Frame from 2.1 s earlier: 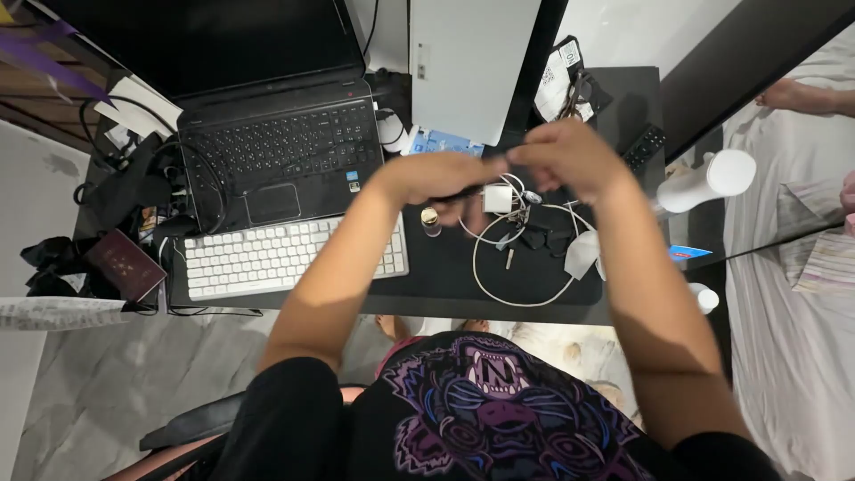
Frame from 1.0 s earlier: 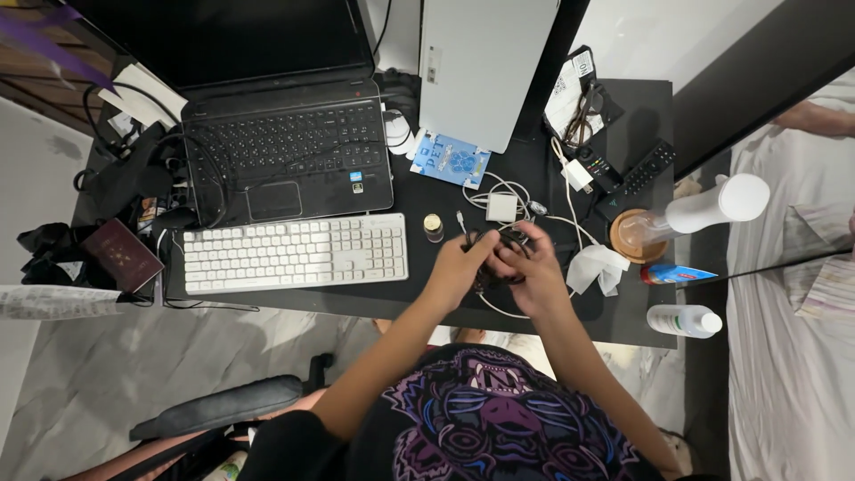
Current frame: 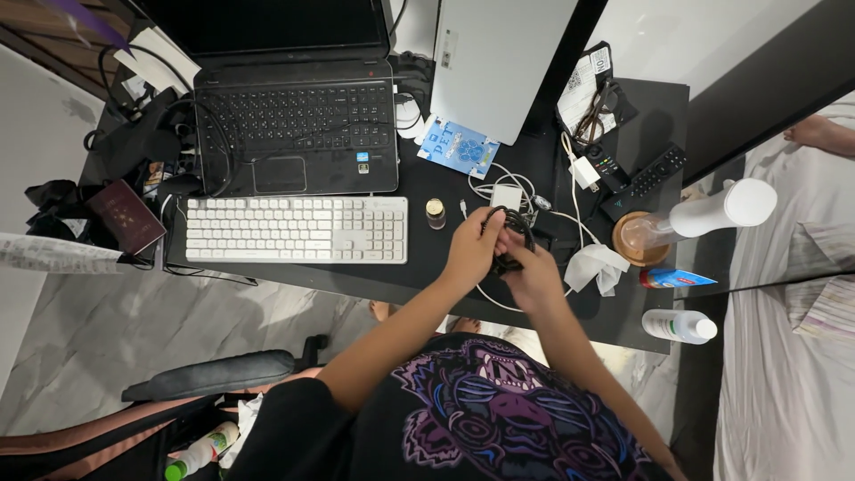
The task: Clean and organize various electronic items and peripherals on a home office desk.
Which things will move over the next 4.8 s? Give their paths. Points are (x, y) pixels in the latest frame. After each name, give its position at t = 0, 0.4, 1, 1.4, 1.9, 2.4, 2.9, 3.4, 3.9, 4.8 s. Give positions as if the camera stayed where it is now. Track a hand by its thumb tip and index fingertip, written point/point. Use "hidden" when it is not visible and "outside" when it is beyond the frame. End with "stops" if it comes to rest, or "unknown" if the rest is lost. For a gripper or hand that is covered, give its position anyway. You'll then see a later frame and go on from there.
black braided cable: (508, 238) (505, 229) (494, 227) (416, 232) (382, 235) (288, 205) (269, 292) (281, 418) (281, 449) hidden
left hand: (504, 214)/(511, 222) (498, 211)/(490, 207) (468, 209)/(486, 222) (419, 234)/(419, 229) (373, 244)/(357, 210) (279, 219)/(242, 192) (264, 299)/(239, 295) (285, 404)/(269, 432) (291, 437)/outside (349, 169)/(336, 145)
right hand: (511, 241)/(504, 229) (504, 244)/(508, 225) (527, 234)/(532, 223) (538, 235)/(555, 205) (427, 226)/(426, 196) (269, 181)/(260, 173) (292, 233)/(297, 242) (349, 308)/(349, 308) (374, 314)/(377, 309) (548, 188)/(560, 174)

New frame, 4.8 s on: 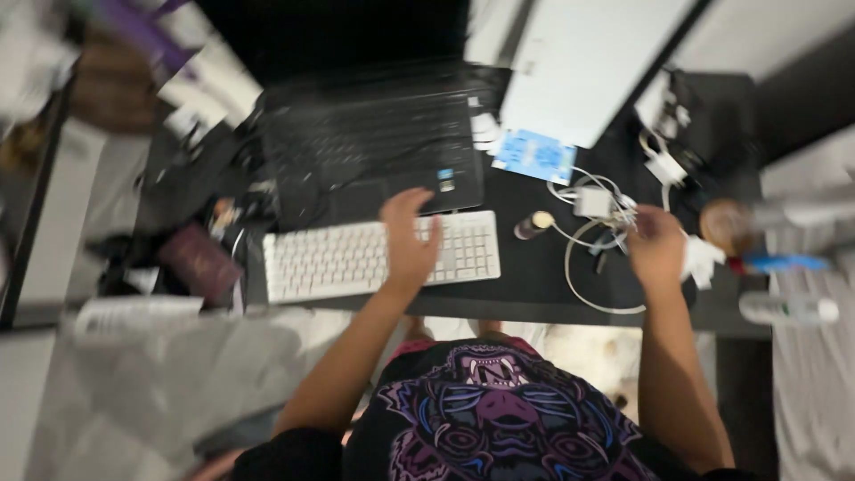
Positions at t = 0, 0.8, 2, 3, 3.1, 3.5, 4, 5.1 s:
square white charger with cable: (593, 202) (790, 140) (428, 362) outside stops
bunch of keys with black fob: (608, 243) (608, 243) (608, 243) (608, 243) (608, 243) (596, 223) (600, 235) (546, 196)
left hand: (437, 219)/(427, 195) (695, 193)/(700, 143) (422, 360)/(419, 350) (364, 476)/outside (384, 430)/(369, 443) (536, 282)/(534, 275) (604, 250)/(603, 224) (524, 173)/(543, 163)
right hand: (626, 224)/(636, 210) (809, 151)/(845, 111) (437, 336)/(434, 364) (633, 262)/(632, 260) (638, 238)/(642, 229) (601, 237)/(605, 227) (603, 249)/(612, 228) (544, 201)/(537, 168)

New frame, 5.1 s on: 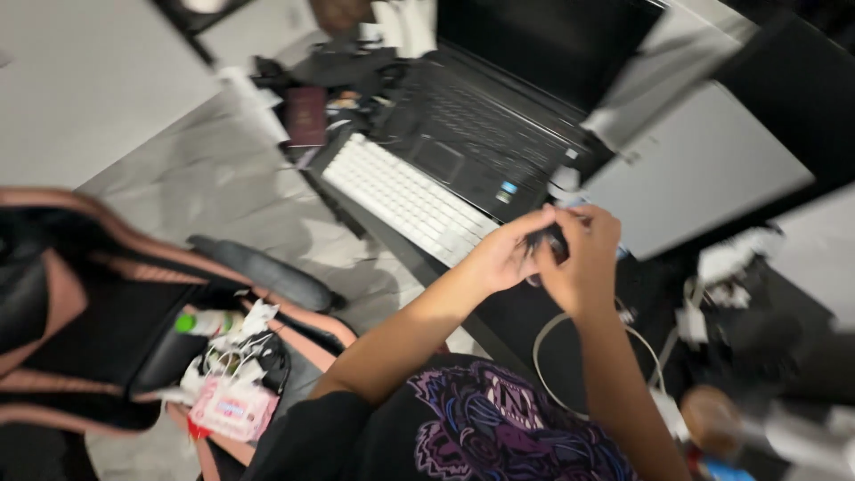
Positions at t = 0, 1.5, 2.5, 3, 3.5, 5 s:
bunch of keys with black fob: (550, 244) outside hidden hidden hidden hidden
crumpled white wipe: (671, 414) hidden (652, 446) (641, 464) (629, 464) (490, 347)
small silver trinket: (632, 298) (632, 298) (632, 298) (632, 298) (662, 337) hidden
left hand: (544, 211)/(567, 218) outside (638, 378)/(652, 372) (640, 401)/(652, 386) (652, 335)/(653, 321) (250, 336)/(252, 332)
right hand: (542, 241)/(553, 208) (491, 206)/(496, 193) (647, 442)/(690, 452) (655, 474)/(662, 473) (652, 479)/(645, 472) (492, 340)/(494, 335)

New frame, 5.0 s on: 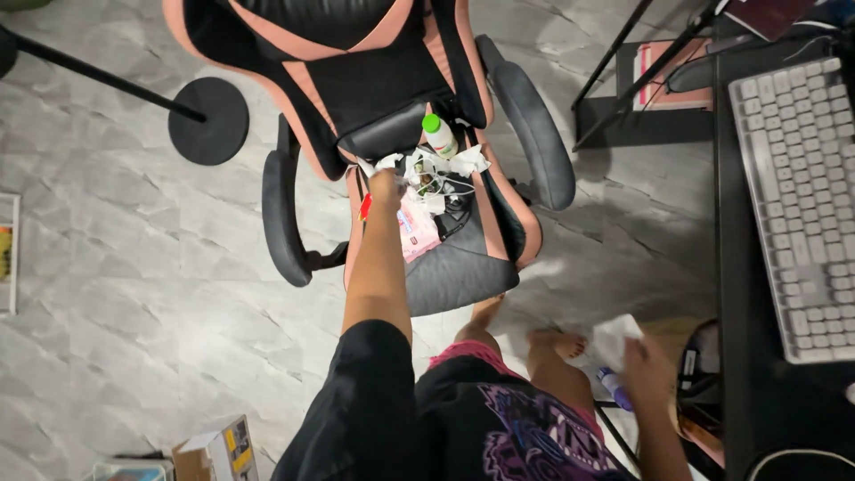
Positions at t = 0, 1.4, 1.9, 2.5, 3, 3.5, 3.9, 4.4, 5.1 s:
crumpled white wipe: (616, 339) outside hidden hidden hidden outside outside outside outside
left hand: (396, 164)/(398, 162) (745, 470)/(728, 454) outside outside outside outside outside outside outside
right hand: (628, 337)/(629, 333) outside outside outside outside outside outside outside outside

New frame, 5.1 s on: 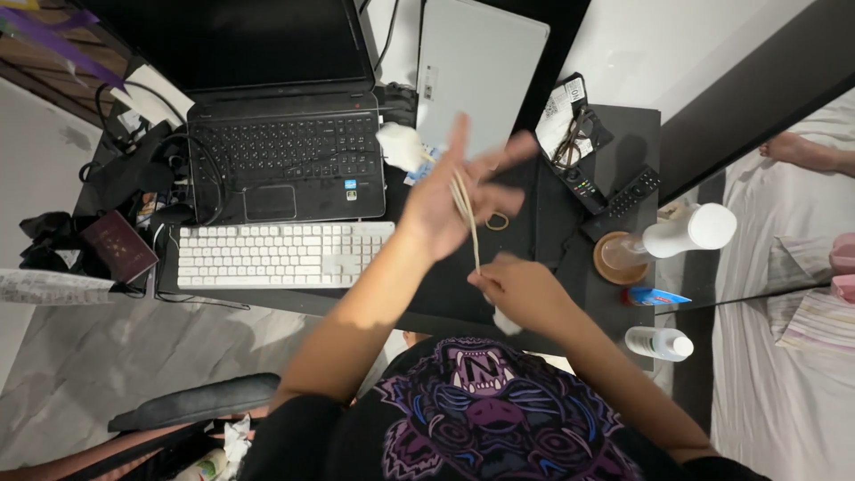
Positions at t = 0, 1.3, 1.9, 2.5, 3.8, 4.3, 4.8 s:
white adapter with long cable: (461, 198) (480, 259) (368, 310) (283, 414) outside stops
crumpled white wipe: (506, 321) (516, 281) (432, 297) hidden (594, 244) (529, 302) (543, 301)
tan hair tie: (497, 220) (497, 220) (497, 220) (497, 220) (497, 220) (497, 220) (531, 203)
left hand: (438, 132)/(500, 138) (497, 292)/(476, 294) (375, 264)/(378, 273) (309, 396)/(270, 388) (404, 373)/(402, 378) (538, 247)/(541, 235) (519, 206)/(519, 202)
right hand: (475, 282)/(480, 279) (500, 238)/(497, 229) (400, 283)/(393, 281) (265, 380)/(283, 365) (591, 257)/(596, 247) (506, 315)/(495, 289) (526, 314)/(513, 282)

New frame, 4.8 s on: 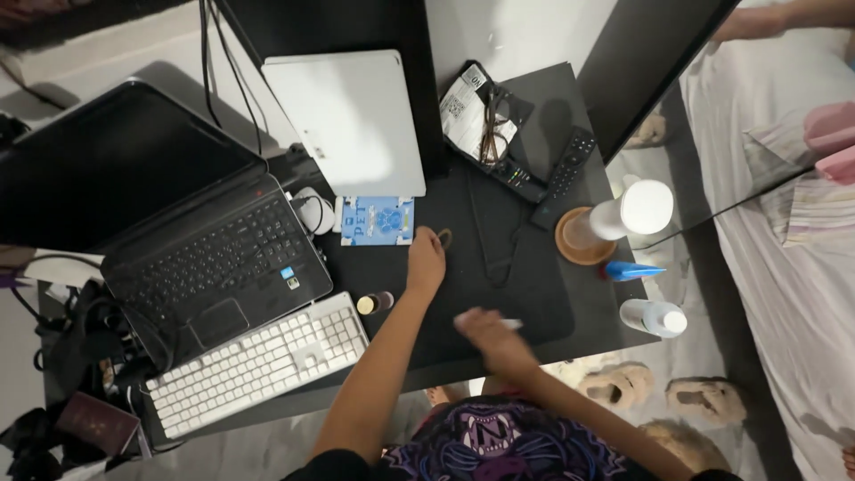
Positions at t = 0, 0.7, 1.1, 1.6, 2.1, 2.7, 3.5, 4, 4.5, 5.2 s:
crumpled white wipe: (497, 323) (557, 303) (555, 297) (527, 260) (500, 225) hidden hidden outside hidden hidden
black parcel bag with white label: (476, 114) (488, 101) (483, 101) (480, 119) (480, 119) (458, 140) (265, 264) outside outside outside
brown eyeglasses: (494, 128) (503, 117) (497, 121) (493, 147) (488, 148) (477, 171) (390, 241) outside outside outside
black remote with colored buttons: (516, 178) (516, 178) (516, 178) (500, 189) (483, 210) (475, 246) (368, 431) outside outside outside
long black remote: (564, 176) (564, 176) (564, 176) (564, 176) (564, 176) (549, 187) (399, 351) (293, 466) outside outside
thin black hanger: (494, 238) (494, 238) (494, 238) (495, 246) (478, 247) (440, 314) outside outside outside outside
left hand: (437, 239)/(435, 235) (512, 130)/(474, 160) (506, 140)/(482, 155) (494, 155)/(489, 153) (491, 162)/(480, 163) (478, 191)/(456, 185) (329, 377)/(309, 337) outside outside outside
right hand: (487, 342)/(461, 317) (546, 320)/(531, 289) (545, 308)/(530, 283) (502, 194)/(511, 199) (493, 208)/(499, 199) (516, 225)/(548, 213) (454, 309)/(455, 278) outside outside outside/(392, 471)

